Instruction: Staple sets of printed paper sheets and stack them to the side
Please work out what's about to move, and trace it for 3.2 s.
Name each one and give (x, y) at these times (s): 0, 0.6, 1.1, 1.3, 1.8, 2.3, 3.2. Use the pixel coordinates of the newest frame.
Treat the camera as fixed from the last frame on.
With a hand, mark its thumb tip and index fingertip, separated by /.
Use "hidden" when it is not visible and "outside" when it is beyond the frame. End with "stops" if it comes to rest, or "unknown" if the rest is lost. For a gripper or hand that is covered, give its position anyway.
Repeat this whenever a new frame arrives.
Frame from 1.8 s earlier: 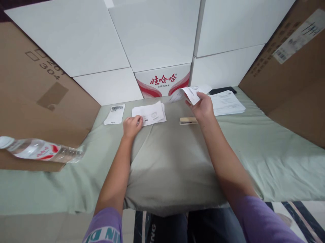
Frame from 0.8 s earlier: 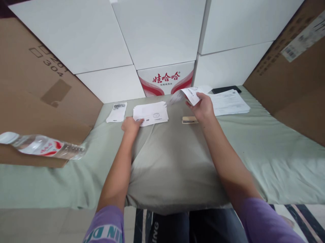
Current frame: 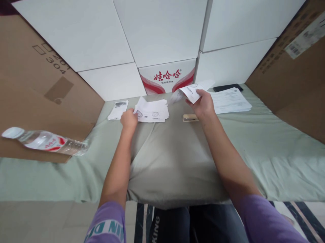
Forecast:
printed sheet with round stamps: (186, 93) (183, 115) (176, 120) (174, 127) (173, 127) (172, 126) (168, 129)
printed sheet with round stamps: (150, 110) (150, 120) (154, 115) (151, 124) hidden hidden hidden
left hand: (137, 114)/(135, 113) (155, 128)/(153, 121) (154, 125)/(153, 121) (155, 127)/(154, 122) (160, 131)/(158, 123) (160, 127)/(161, 124) (152, 127)/(154, 124)
right hand: (196, 89)/(194, 88) (197, 119)/(195, 115) (190, 125)/(189, 117) (186, 127)/(188, 112) (185, 127)/(182, 123) (185, 126)/(181, 126) (199, 116)/(198, 114)

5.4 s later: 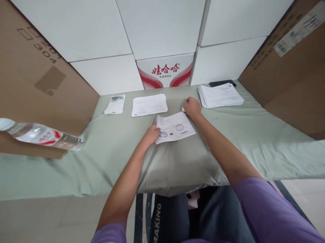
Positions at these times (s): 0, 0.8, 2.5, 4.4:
printed sheet with round stamps: (175, 128) (175, 128) (156, 113) hidden
cream stapler: (185, 109) (188, 110) (185, 112) (192, 111)
left hand: (160, 129)/(162, 122) (161, 130)/(163, 125) (143, 117)/(143, 114) (158, 119)/(157, 119)
right hand: (187, 101)/(185, 103) (186, 107)/(185, 104) (179, 101)/(176, 99) unknown

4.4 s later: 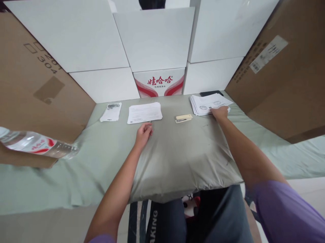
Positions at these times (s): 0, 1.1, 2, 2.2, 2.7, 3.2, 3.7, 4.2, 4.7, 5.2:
printed text sheet with QR code: (145, 112) (145, 112) (145, 110) (145, 105) (148, 113) (142, 110) (145, 109) (169, 93) (163, 95) (162, 95)
left hand: (153, 127)/(152, 126) (149, 123)/(148, 120) (145, 116)/(145, 114) (141, 112)/(140, 109) (145, 117)/(141, 112) (130, 111)/(128, 108) (134, 110)/(131, 108) (147, 122)/(146, 117) (145, 121)/(146, 119) (146, 121)/(147, 120)

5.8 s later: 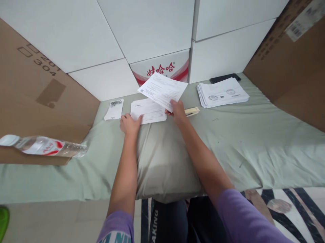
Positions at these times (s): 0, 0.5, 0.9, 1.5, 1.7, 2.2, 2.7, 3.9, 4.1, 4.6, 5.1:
printed text sheet with QR code: (163, 90) (154, 98) (153, 99) (150, 96) (158, 84) (158, 89) (155, 102) (142, 104) (145, 108) (148, 104) (151, 108)
printed text sheet: (148, 111) (148, 117) (148, 119) (133, 108) (127, 102) (124, 98) (131, 99) (122, 97) (127, 97) (129, 104) (131, 111)
left hand: (141, 116)/(132, 116) (143, 118)/(133, 119) (141, 118)/(133, 118) (129, 111)/(127, 110) (118, 109)/(114, 108) (120, 111)/(115, 108) (126, 110)/(123, 107) (125, 109)/(127, 105) (129, 110)/(128, 105) (130, 112)/(131, 108) (139, 114)/(135, 110)
right hand: (170, 101)/(168, 100) (163, 105)/(163, 105) (163, 107)/(161, 105) (164, 107)/(161, 105) (169, 102)/(167, 100) (164, 105)/(162, 100) (159, 110)/(157, 106) (158, 103)/(157, 103) (158, 105)/(160, 106) (167, 102)/(169, 104) (162, 104)/(164, 105)

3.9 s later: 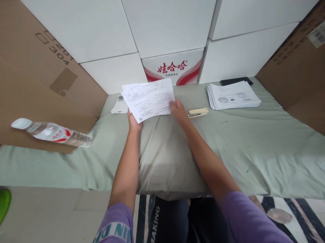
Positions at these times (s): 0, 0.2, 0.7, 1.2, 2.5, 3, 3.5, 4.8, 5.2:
printed text sheet with QR code: (152, 100) (154, 104) (157, 101) (159, 105) (174, 121) (174, 121) (174, 122) (171, 127) (171, 126)
printed text sheet: (133, 91) (137, 92) (139, 99) (140, 106) (152, 123) hidden hidden hidden hidden
left hand: (135, 104)/(136, 100) (138, 105)/(137, 101) (139, 107)/(140, 103) (147, 110)/(143, 106) (159, 125)/(157, 119) (162, 123)/(161, 120) (160, 122)/(160, 121) (159, 127)/(159, 126) (159, 127)/(160, 126)
right hand: (168, 100)/(167, 100) (168, 102)/(169, 104) (177, 101)/(178, 102) (172, 102)/(173, 103) (188, 120)/(186, 118) (190, 121)/(187, 119) (197, 116)/(197, 111) (213, 109)/(214, 108) (224, 103)/(224, 100)

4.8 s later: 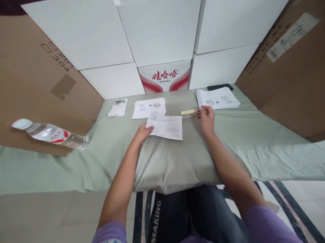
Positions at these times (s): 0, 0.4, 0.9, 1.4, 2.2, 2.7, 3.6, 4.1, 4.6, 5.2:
printed text sheet with QR code: (166, 127) (166, 126) (168, 127) (169, 127) (171, 127) (168, 119) (174, 126) (173, 125) (174, 125) (171, 124)
left hand: (155, 127)/(155, 127) (155, 127)/(155, 127) (156, 128)/(156, 128) (156, 131)/(159, 128) (159, 132)/(161, 128) (156, 126)/(156, 123) (163, 129)/(164, 126) (161, 130)/(163, 127) (162, 130)/(164, 127) (158, 130)/(158, 127)
right hand: (201, 109)/(202, 108) (208, 103)/(208, 101) (183, 101)/(184, 101) (189, 100)/(188, 101) (189, 104)/(187, 105) (188, 104)/(187, 106) (190, 103)/(188, 105) stops

